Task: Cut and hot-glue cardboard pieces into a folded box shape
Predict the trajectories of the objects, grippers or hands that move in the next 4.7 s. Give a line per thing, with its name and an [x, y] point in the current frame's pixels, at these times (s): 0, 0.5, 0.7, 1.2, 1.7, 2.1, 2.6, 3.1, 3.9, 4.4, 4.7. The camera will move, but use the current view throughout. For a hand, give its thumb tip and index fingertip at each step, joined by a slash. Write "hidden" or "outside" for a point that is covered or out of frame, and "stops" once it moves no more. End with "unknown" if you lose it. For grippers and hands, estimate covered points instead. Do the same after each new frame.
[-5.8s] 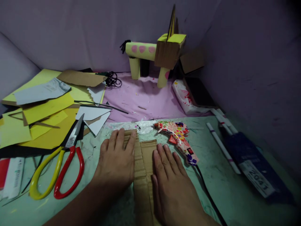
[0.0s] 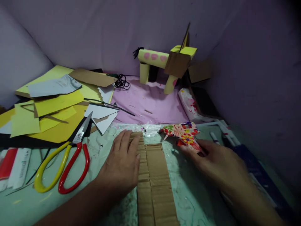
left hand: [136, 154]/[139, 135] [136, 153]/[140, 136] [134, 152]/[137, 136] [134, 138]/[135, 139] [135, 138]/[137, 139] [136, 137]/[137, 138] [139, 139]/[139, 133] [140, 141]/[141, 132] [127, 161]/[115, 175] [132, 158]/[116, 171] [131, 158]/[115, 170]
right hand: [183, 146]/[190, 155] [166, 177]/[154, 150] [168, 181]/[155, 151] [169, 182]/[152, 150] [167, 181]/[152, 150] [166, 178]/[151, 150] [166, 179]/[152, 151] [165, 179]/[152, 149] [164, 169]/[158, 154] [157, 169]/[155, 151] [157, 168]/[155, 151]

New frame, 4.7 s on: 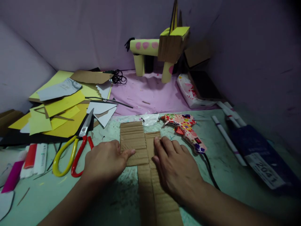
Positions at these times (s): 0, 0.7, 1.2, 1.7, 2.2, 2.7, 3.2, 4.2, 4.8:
glued brown cardboard panel: [149, 166] [149, 166] [147, 165] [145, 159] [147, 165] [151, 177] [151, 181] stops
left hand: [131, 146]/[118, 157] [130, 147]/[118, 157] [130, 146]/[119, 137] [133, 139]/[123, 127] [137, 139]/[129, 132] [141, 140]/[130, 131] [142, 141]/[131, 130] [143, 135]/[130, 128] [142, 134]/[135, 127]
right hand: [156, 154]/[154, 139] [154, 155]/[154, 139] [154, 155]/[155, 138] [149, 155]/[154, 139] [152, 154]/[154, 138] [154, 156]/[152, 140] [154, 156]/[150, 143] [160, 155]/[150, 141] [160, 154]/[149, 141]

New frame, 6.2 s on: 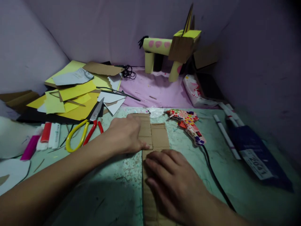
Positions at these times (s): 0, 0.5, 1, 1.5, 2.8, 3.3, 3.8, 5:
glued brown cardboard panel: [150, 154] [151, 152] [153, 152] [152, 148] [152, 141] [154, 142] [155, 145] [159, 150]
left hand: [149, 145]/[135, 126] [147, 145]/[139, 130] [149, 142]/[140, 130] [147, 128]/[138, 130] [142, 120]/[133, 115] [143, 118]/[143, 116] [141, 117]/[144, 115] [121, 135]/[138, 122]
right hand: [152, 174]/[145, 161] [149, 181]/[140, 165] [146, 181]/[141, 166] [145, 174]/[142, 169] [166, 134]/[170, 118] [163, 135]/[166, 125] [165, 138]/[166, 130] [177, 143]/[173, 138]

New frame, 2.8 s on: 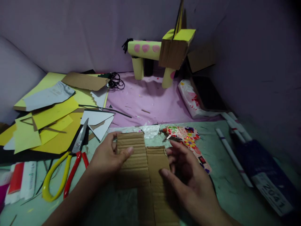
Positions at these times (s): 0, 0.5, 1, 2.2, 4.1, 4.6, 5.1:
glued brown cardboard panel: [148, 179] [151, 186] [151, 199] [155, 220] hidden outside outside
left hand: [135, 148]/[125, 137] [134, 154]/[136, 144] [131, 160]/[135, 149] outside/[128, 162] [207, 133]/[210, 132] [245, 130]/[237, 121] [221, 98]/[222, 97]
right hand: [165, 167]/[168, 144] [160, 178]/[163, 155] [164, 189]/[164, 168] [180, 213]/[174, 195] unknown

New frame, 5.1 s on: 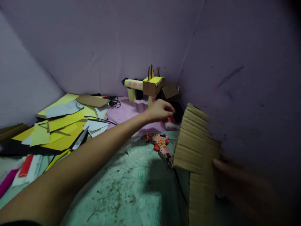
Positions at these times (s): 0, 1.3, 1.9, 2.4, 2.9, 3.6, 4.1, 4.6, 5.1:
glued brown cardboard panel: [200, 163] [93, 178] [102, 165] [101, 172] [113, 156] [113, 202] [170, 199] [150, 200] [133, 211]
scissors with red and yellow handles: [73, 149] [73, 149] [73, 149] [73, 149] [73, 149] [73, 149] [73, 149] [65, 147] [59, 157]
left hand: [173, 114]/[174, 114] [78, 155]/[84, 153] [95, 183]/[98, 191] [97, 170]/[80, 195] [93, 165]/[102, 163] [108, 174]/[114, 172] [111, 154]/[111, 139] [106, 145]/[110, 137] [122, 194]/[132, 191]
right hand: [211, 159]/[203, 150] [121, 153]/[115, 138] [117, 182]/[107, 180] [113, 149]/[113, 147] [142, 144]/[137, 139] [143, 185]/[141, 176] [190, 181]/[199, 174] [161, 179]/[164, 171] [158, 200]/[154, 186]

